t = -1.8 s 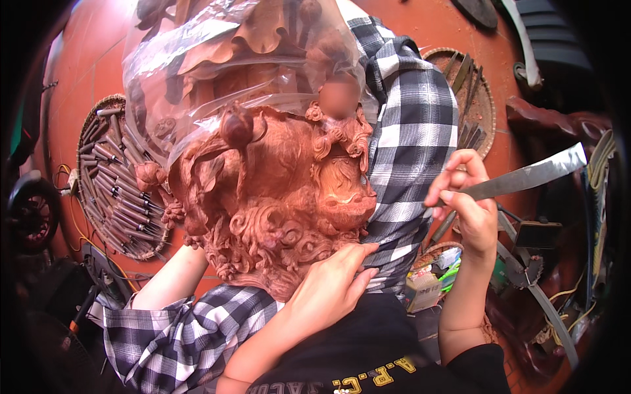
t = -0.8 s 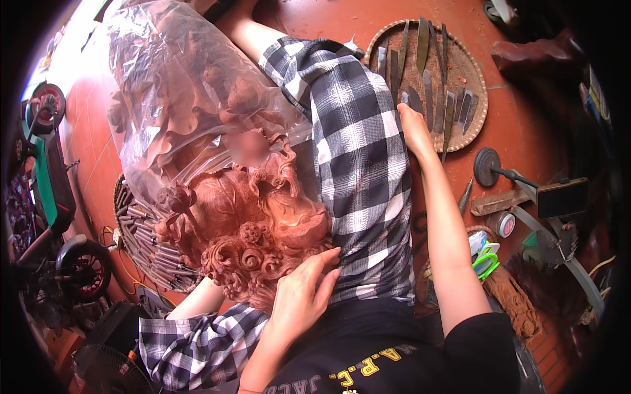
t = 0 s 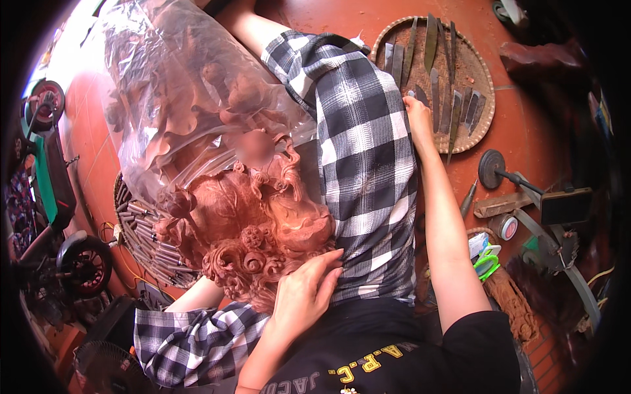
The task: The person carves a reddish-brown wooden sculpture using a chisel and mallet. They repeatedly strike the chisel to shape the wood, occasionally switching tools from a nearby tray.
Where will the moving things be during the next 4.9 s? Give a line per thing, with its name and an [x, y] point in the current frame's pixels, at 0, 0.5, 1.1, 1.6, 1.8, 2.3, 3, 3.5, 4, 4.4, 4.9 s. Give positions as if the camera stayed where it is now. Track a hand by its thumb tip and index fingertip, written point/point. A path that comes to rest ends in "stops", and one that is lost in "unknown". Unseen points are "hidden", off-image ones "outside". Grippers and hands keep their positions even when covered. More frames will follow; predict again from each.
reddish-brown wooden sculpture partly wrapped in plastic: [214, 164] [208, 160] [219, 168] [214, 160] [213, 160] [216, 173] [224, 172] [223, 154] stops
right hand: [389, 103]/[398, 105] [382, 103]/[384, 98] [389, 97]/[386, 89] [385, 94]/[386, 91] [394, 91]/[394, 89] [414, 124]/[412, 120] [416, 120]/[416, 117] [463, 124]/[462, 125] [456, 117]/[457, 119] [419, 75]/[422, 77] [382, 88]/[393, 90]

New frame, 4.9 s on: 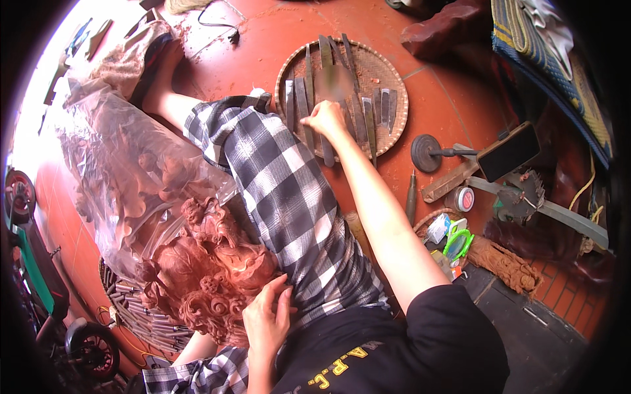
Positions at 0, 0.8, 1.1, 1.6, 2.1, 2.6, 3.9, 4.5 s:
long dark steel carving blade: [303, 108] [247, 279] [254, 279] [221, 282] [235, 275] [249, 290] [258, 291] [260, 286]
reddish-brown wooden sculpture partly wrapped in plastic: [175, 222] [181, 252] [184, 267] stops
left hand: [287, 291]/[284, 278] [307, 330]/[299, 307] [328, 333]/[320, 308] [330, 330]/[322, 306] stops
right hand: [305, 120]/[316, 117] [287, 248]/[278, 226] [245, 247]/[243, 241] [248, 244]/[245, 239] [248, 239]/[245, 240] stops

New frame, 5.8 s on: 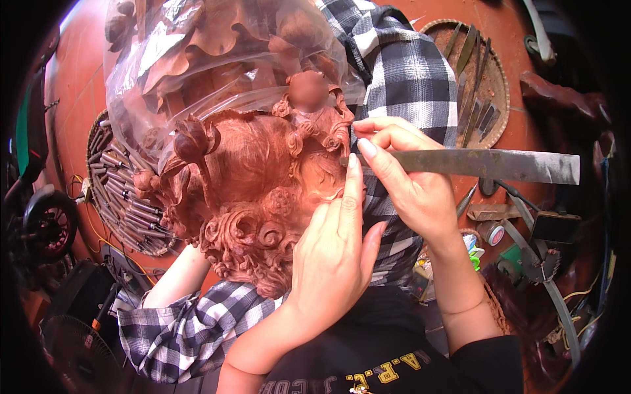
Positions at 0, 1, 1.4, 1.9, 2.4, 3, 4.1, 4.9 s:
long dark steel carving blade: [468, 163] [461, 161] [462, 162] [461, 156] [455, 144] [467, 153] [459, 222] [391, 254]
left hand: [373, 230]/[353, 164] [370, 221]/[351, 154] [369, 219]/[350, 152] [371, 217]/[356, 148] [370, 215]/[352, 146] [370, 215]/[354, 149] [392, 236]/[387, 210] [344, 181]/[384, 159]
right hand: [363, 144]/[372, 147] [353, 145]/[354, 143] [354, 143]/[354, 142] [358, 138]/[357, 143] [353, 136]/[356, 141] [357, 134]/[359, 142] [394, 176]/[406, 168] [356, 187]/[358, 171]

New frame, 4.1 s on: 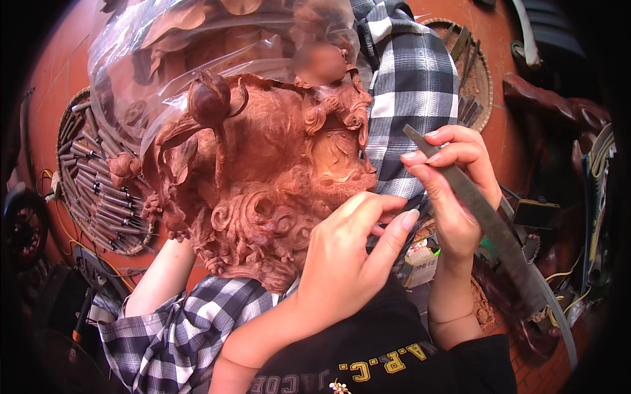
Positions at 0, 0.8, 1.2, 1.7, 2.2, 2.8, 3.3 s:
long dark steel carving blade: [477, 207] [406, 240] [425, 235] [424, 236] [420, 236] [512, 178] [490, 197]
left hand: [408, 222]/[400, 195] [359, 164]/[393, 144] [364, 165]/[388, 136] [365, 164]/[392, 134] [363, 165]/[391, 138] [418, 225]/[420, 214] [389, 207]/[387, 197]
right hand: [414, 161]/[425, 154] [368, 172]/[372, 155] [367, 156]/[368, 149] [368, 154]/[370, 154] [370, 156]/[375, 157] [408, 153]/[421, 141] [397, 200]/[409, 195]

